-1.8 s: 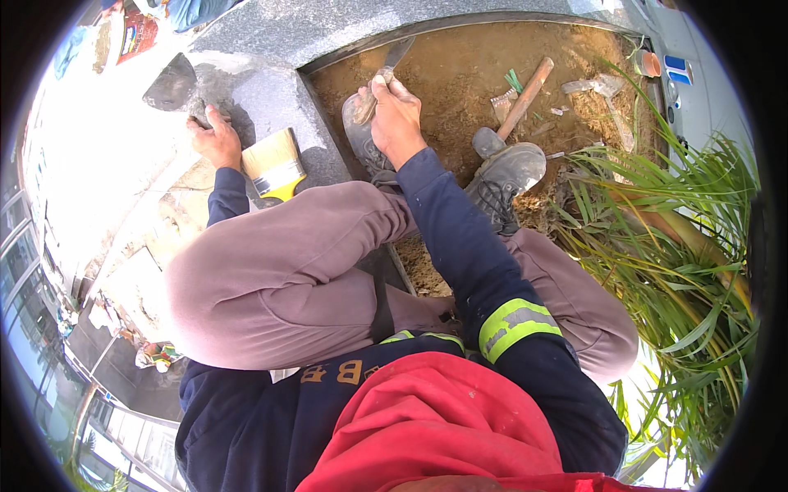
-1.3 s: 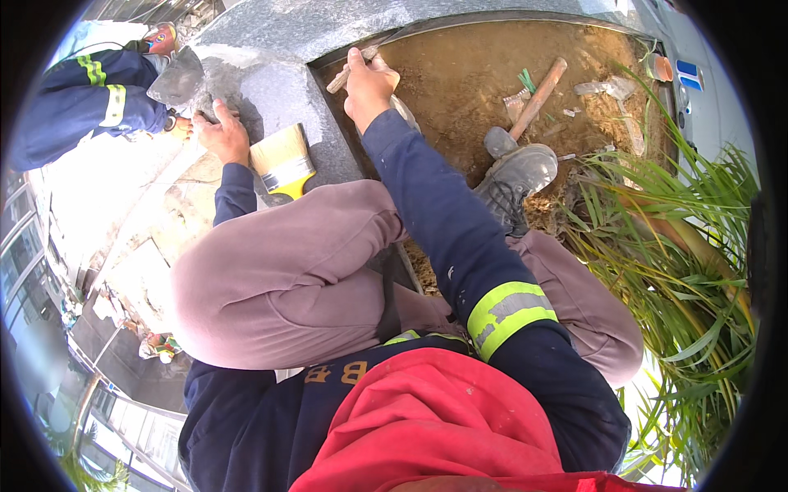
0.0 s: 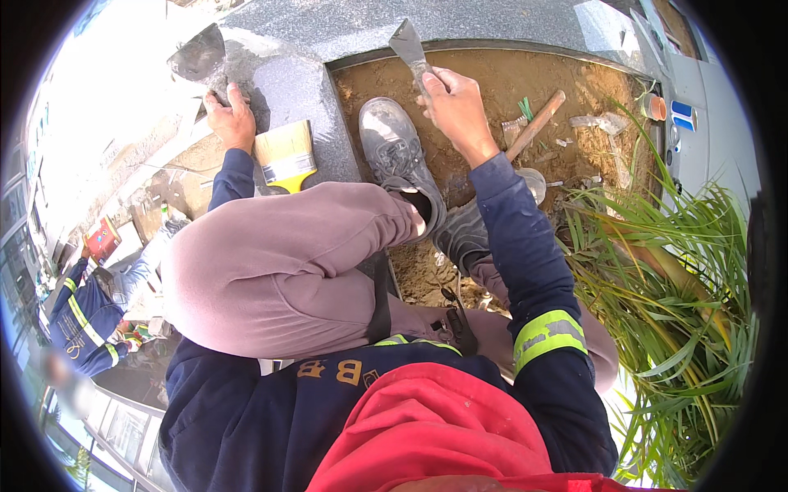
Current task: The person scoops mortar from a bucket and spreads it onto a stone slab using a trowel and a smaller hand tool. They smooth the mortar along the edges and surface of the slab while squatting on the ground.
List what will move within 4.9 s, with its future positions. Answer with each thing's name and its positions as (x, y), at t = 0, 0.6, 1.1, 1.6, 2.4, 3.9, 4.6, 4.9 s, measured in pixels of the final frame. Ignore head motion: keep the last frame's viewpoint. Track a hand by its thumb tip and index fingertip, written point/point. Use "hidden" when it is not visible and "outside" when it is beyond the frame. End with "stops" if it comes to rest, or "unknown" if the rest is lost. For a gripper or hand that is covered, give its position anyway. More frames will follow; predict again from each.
wide-blade metal trowel: (207, 66) (208, 66) (212, 60) (226, 56) (223, 53) hidden hidden hidden
narrow putty knife: (416, 61) (468, 51) (478, 48) (473, 64) (496, 52) (609, 58) (596, 56) (595, 61)
left hand: (231, 86)/(210, 90) (233, 84)/(212, 89) (236, 80)/(217, 84) (254, 75)/(234, 76) (248, 76)/(228, 77) outside outside outside
right hand: (419, 75)/(416, 75) (470, 52)/(473, 53) (480, 52)/(484, 54) (486, 71)/(485, 74) (496, 66)/(498, 72) (613, 65)/(597, 73) (602, 62)/(586, 71) (605, 68)/(588, 73)

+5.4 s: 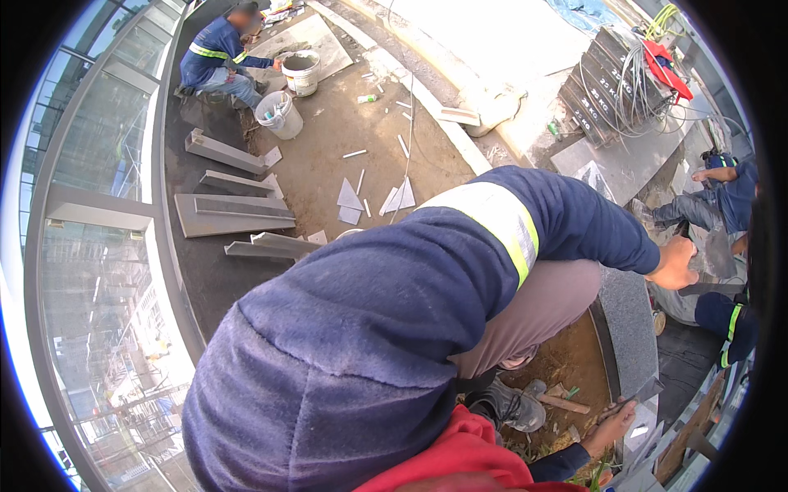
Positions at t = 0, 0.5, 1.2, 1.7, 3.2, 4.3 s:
wide-blade metal trowel: (708, 261) (705, 256) (705, 257) (706, 260) (676, 332) (710, 380)
narrow putty knife: (635, 397) (624, 400) (622, 399) (622, 401) (646, 371) (626, 387)
left hand: (692, 276)/(685, 263) (690, 279)/(687, 259) (692, 275)/(686, 261) (693, 278)/(687, 272) (675, 328)/(660, 337) (658, 395)/(668, 400)
right hand: (634, 402)/(622, 402) (631, 400)/(618, 400) (631, 398)/(619, 399) (631, 399)/(618, 401) (643, 372)/(638, 366) (632, 388)/(622, 379)

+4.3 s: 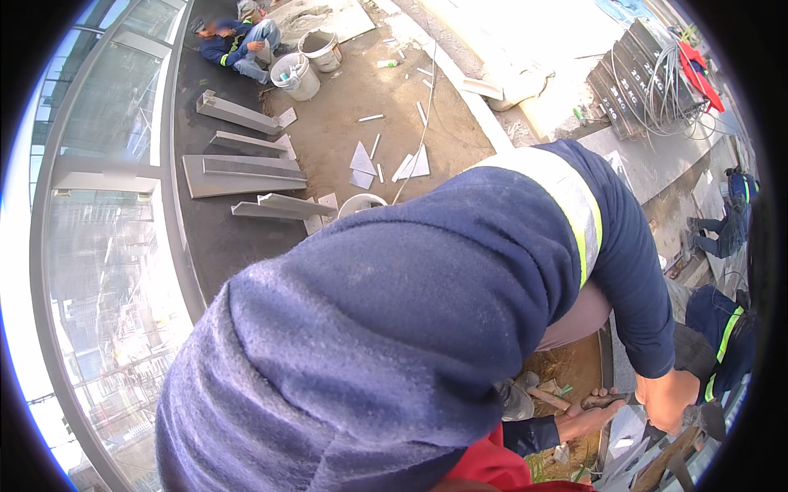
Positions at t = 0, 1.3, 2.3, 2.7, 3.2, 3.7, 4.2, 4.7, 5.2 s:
wide-blade metal trowel: (702, 417) (695, 422) (690, 417) (684, 427) (682, 428) (692, 411) (691, 409) (683, 413) (676, 382)
narrow putty knife: (619, 399) (619, 399) (615, 401) (613, 409) (611, 408) (612, 398) (611, 400) (609, 406) (642, 410)
left hand: (649, 417)/(657, 426) (652, 415)/(659, 420) (658, 409)/(662, 414) (654, 415)/(659, 423) (645, 419)/(653, 425) (671, 374)/(670, 398) (666, 373)/(669, 398) (663, 377)/(664, 397) (660, 389)/(646, 375)
right hand: (625, 402)/(617, 390) (624, 404)/(612, 390) (622, 405)/(612, 394) (620, 413)/(611, 402) (621, 409)/(609, 399) (622, 400)/(611, 392) (620, 403)/(609, 393) (619, 408)/(610, 397) (632, 412)/(637, 406)

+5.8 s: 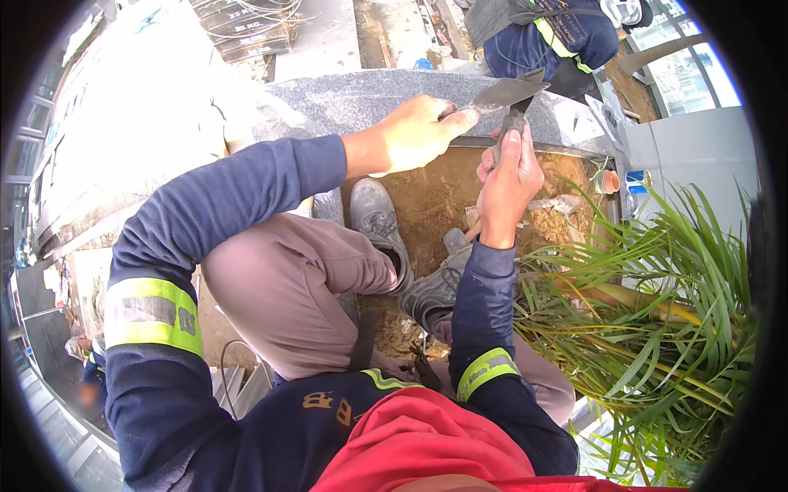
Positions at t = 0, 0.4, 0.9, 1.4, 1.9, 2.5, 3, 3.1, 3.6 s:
wide-blade metal trowel: (495, 98) (489, 56) (486, 45) (482, 37) outside outside outside outside (365, 14)
narrow putty knife: (516, 116) (553, 124) (500, 89) (528, 87) (421, 29) outside (474, 13) (457, 16) (530, 23)
left hand: (476, 116)/(453, 137) (462, 75)/(466, 97) (452, 52)/(474, 81) (465, 31)/(469, 76) outside/(416, 46) (360, 6)/(389, 53) (361, 10)/(387, 60) (368, 13)/(393, 64) outside/(397, 42)
right hand: (511, 131)/(514, 113) (565, 146)/(531, 130) (541, 107)/(486, 105) (554, 92)/(507, 84) (431, 71)/(449, 30) (440, 19)/outside (461, 37)/(474, 16) (470, 38)/(483, 19) (545, 44)/(515, 35)

